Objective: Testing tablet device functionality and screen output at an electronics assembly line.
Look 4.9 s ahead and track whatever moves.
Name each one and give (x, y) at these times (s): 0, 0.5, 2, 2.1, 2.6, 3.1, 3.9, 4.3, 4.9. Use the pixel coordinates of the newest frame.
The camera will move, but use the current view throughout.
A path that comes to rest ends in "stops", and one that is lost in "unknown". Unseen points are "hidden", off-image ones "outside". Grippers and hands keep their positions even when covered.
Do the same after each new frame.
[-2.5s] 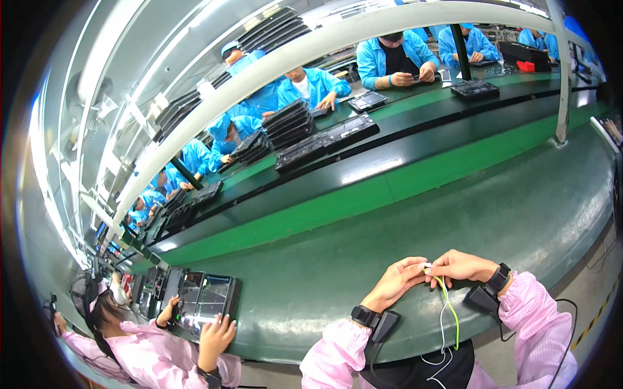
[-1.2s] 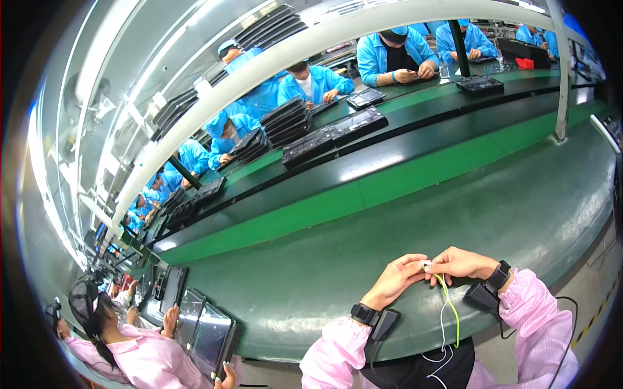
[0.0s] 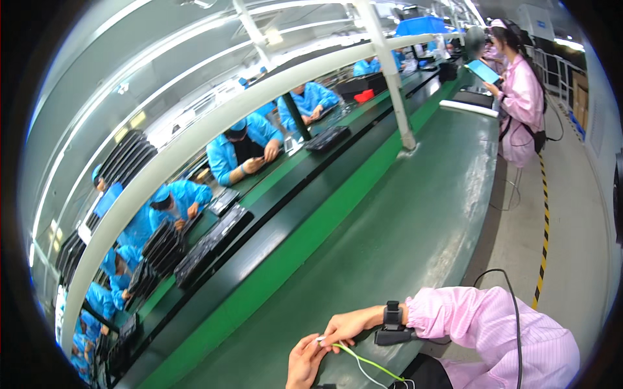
green and white test cables: (359, 359) (357, 359) (359, 359) (358, 358) (363, 356) (366, 348) stops

